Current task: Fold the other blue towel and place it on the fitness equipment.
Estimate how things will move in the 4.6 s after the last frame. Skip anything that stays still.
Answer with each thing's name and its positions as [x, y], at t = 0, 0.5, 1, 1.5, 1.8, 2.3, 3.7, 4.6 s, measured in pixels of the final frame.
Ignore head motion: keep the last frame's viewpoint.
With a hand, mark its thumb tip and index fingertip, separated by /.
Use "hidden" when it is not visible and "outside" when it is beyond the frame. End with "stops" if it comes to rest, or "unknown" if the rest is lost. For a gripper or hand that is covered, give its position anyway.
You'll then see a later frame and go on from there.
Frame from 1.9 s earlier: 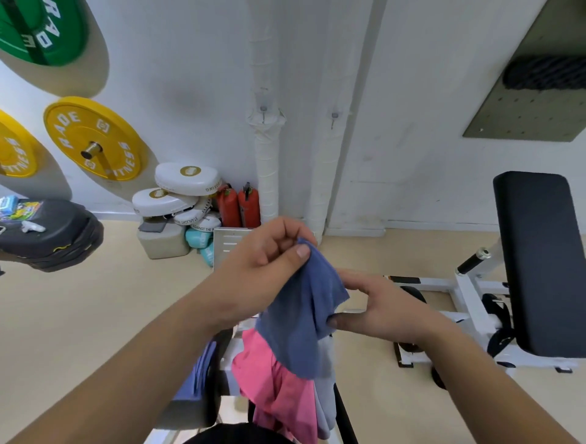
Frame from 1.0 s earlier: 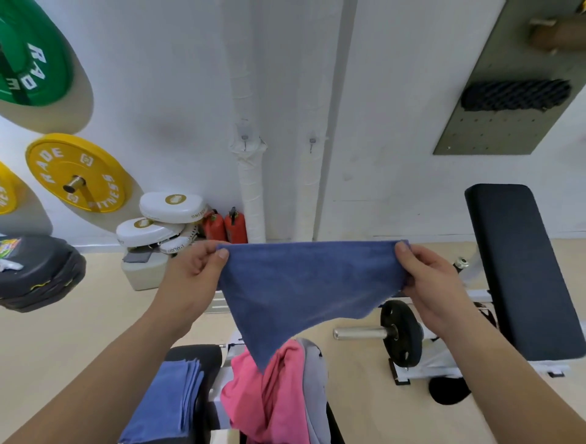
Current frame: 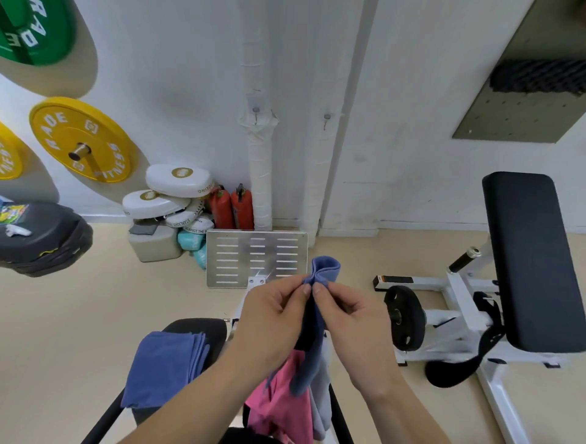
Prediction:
blue towel: [313, 325] [306, 327] [306, 295] [298, 356] [298, 343] [290, 358] [282, 318] [180, 375]
left hand: [304, 284]/[325, 276] [301, 291]/[321, 282] [273, 229]/[285, 231] [285, 308]/[290, 301] [284, 327]/[278, 281] [264, 328]/[262, 294] [255, 310]/[259, 300] [160, 370]/[160, 354]
right hand: [317, 286]/[307, 294] [326, 281]/[299, 290] [327, 303]/[317, 290] [340, 291]/[318, 294] [318, 334]/[320, 289] [307, 355]/[329, 300] [314, 298]/[310, 298] [208, 381]/[224, 361]

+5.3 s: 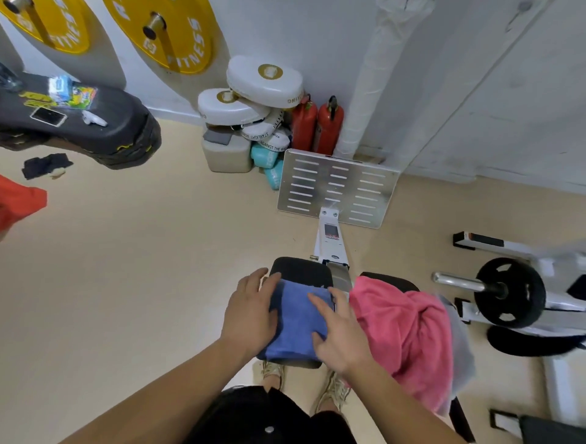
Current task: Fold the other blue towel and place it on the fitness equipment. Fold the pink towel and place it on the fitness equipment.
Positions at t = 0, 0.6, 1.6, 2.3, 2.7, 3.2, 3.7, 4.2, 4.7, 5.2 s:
blue towel: [296, 320] [302, 322] [383, 378] stops
pink towel: [385, 320] [385, 320] [404, 324] [567, 376] outside outside outside outside outside outside
left hand: [274, 310]/[276, 276] [284, 332]/[291, 295] [408, 347]/[404, 352] outside outside outside [529, 380]/[528, 382] outside outside [555, 330]/[557, 329]
right hand: [314, 332]/[312, 293] [304, 342]/[310, 290] [466, 379]/[460, 350] outside/[579, 355] outside outside outside outside outside outside

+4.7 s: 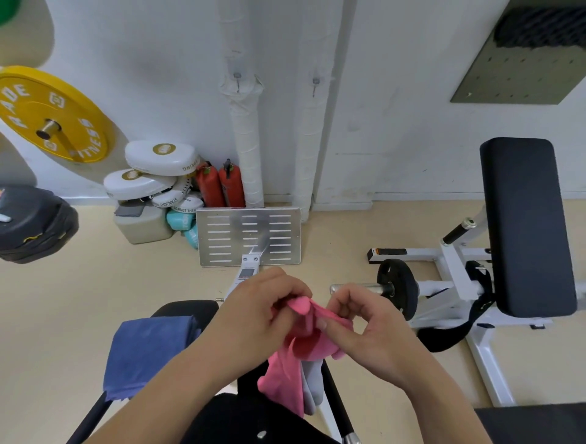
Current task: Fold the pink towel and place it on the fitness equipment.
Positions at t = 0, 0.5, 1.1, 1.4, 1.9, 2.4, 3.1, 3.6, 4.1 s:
pink towel: [309, 331] [322, 326] [304, 338] [303, 343] [298, 317] [300, 327] [303, 320] [314, 334] [308, 343]
left hand: [293, 305]/[310, 302] [243, 273]/[249, 273] [292, 304]/[305, 303] [261, 272]/[271, 273] [259, 285]/[267, 287] [258, 286]/[268, 286] [242, 279]/[241, 284] [273, 299]/[280, 305] [292, 304]/[299, 320]
right hand: [319, 322]/[332, 321] [341, 324]/[361, 326] [322, 330]/[322, 314] [335, 346]/[339, 345] [328, 332]/[346, 332] [344, 337]/[337, 332] [366, 320]/[365, 297] [347, 299]/[340, 303] [311, 318]/[314, 310]

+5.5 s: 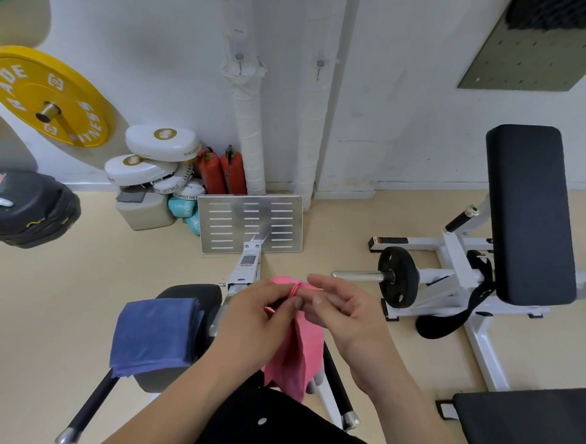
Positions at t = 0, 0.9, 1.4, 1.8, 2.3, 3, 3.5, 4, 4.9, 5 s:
pink towel: [298, 334] [270, 300] [287, 275] [297, 270] [306, 236] [283, 343] [286, 322] [290, 328] [276, 320] [268, 326]
left hand: [295, 298]/[307, 296] [231, 224]/[247, 231] [216, 226]/[229, 232] [206, 213]/[221, 215] [208, 208]/[223, 210] [212, 339]/[220, 345] [229, 295]/[233, 300] [248, 313]/[243, 319] [255, 295]/[264, 301] [264, 298]/[277, 303]
right hand: [315, 301]/[307, 281] [318, 315]/[341, 303] [370, 287]/[373, 289] [387, 268]/[388, 240] [397, 214]/[409, 224] [355, 332]/[351, 337] [335, 292]/[331, 297] [326, 308]/[328, 316] [293, 288]/[300, 291] [268, 297]/[275, 299]

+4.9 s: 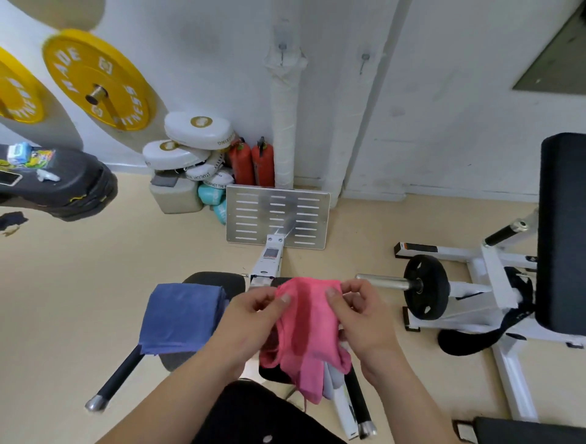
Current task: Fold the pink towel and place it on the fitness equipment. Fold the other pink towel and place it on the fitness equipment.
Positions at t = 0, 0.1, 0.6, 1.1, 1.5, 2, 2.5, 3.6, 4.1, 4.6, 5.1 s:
pink towel: [307, 320] [300, 327] [298, 325] [313, 317] [256, 324] [166, 305] [178, 309] stops
pink towel: [309, 383] [309, 383] [309, 383] [309, 383] [309, 383] [309, 383] [309, 383] [309, 383] [299, 326] [307, 332] [307, 331]
grey towel: [333, 377] [333, 377] [333, 377] [333, 377] [333, 377] [333, 377] [333, 377] [333, 377] [333, 377] [333, 377] [336, 316]
left hand: [287, 293]/[296, 300] [298, 298]/[310, 304] [299, 324]/[317, 307] [290, 327]/[287, 296] [237, 313]/[244, 309] [136, 310]/[144, 295] [149, 325]/[158, 285] [155, 336]/[167, 284] [253, 330]/[263, 311] [281, 336]/[280, 319] [297, 311]/[297, 320]
right hand: [327, 290]/[334, 293] [301, 296]/[308, 299] [293, 309]/[300, 302] [337, 286]/[330, 286] [282, 295]/[283, 289] [183, 315]/[194, 263] [194, 314]/[198, 287] [179, 337]/[193, 281] [293, 317]/[303, 307] [319, 309]/[317, 313] [323, 335]/[322, 322]

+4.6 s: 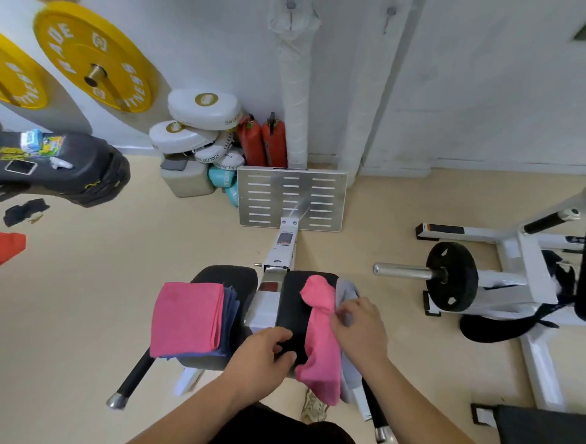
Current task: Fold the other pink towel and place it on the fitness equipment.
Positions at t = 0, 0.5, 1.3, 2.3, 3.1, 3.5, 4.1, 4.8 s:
pink towel: [320, 339] [322, 344] [270, 350] [389, 359] [400, 318] [394, 334] [387, 420] [395, 376]
grey towel: [348, 298] [351, 331] [328, 358] outside stops
left hand: [293, 351]/[292, 330] [309, 322]/[309, 332] [241, 312]/[257, 325] [368, 332]/[376, 331] [274, 290]/[286, 276] [249, 287]/[261, 287] [358, 342]/[375, 324] [299, 315]/[312, 304]
right hand: [334, 317]/[332, 321] [338, 345]/[337, 330] [315, 345]/[310, 330] [394, 331]/[407, 331] [500, 276]/[498, 288] [531, 275]/[522, 295] [389, 345]/[372, 350] [448, 326]/[426, 322]

